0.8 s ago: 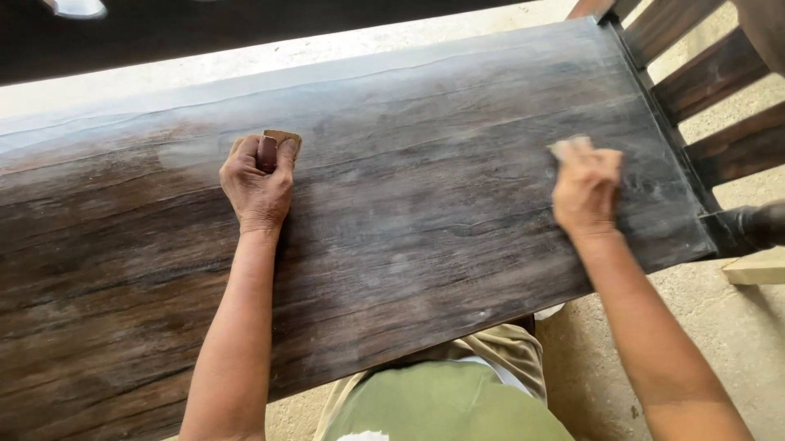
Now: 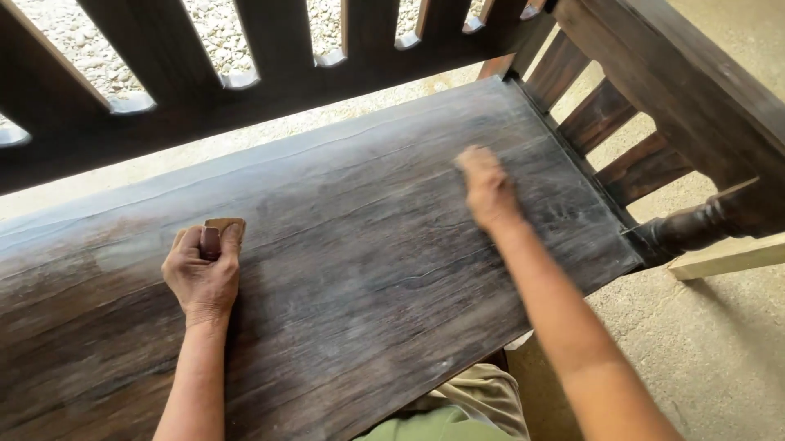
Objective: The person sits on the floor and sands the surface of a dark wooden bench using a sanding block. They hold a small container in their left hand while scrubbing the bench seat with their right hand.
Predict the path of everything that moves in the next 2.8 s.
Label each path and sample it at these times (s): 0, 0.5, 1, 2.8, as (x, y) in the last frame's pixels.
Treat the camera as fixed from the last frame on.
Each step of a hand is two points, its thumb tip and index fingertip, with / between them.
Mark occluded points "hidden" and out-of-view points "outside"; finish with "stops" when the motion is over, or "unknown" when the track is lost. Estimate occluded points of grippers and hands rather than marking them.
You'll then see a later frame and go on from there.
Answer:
folded brown sandpaper: (221, 229) (227, 228) (229, 228) (358, 231)
pale gray sanding pad: (469, 157) (279, 202) (437, 114) hidden
left hand: (234, 226)/(217, 244) (238, 225)/(217, 251) (239, 223)/(226, 235) (345, 219)/(335, 214)
right hand: (472, 167)/(460, 157) (283, 210)/(255, 196) (431, 124)/(427, 125) (347, 131)/(334, 121)

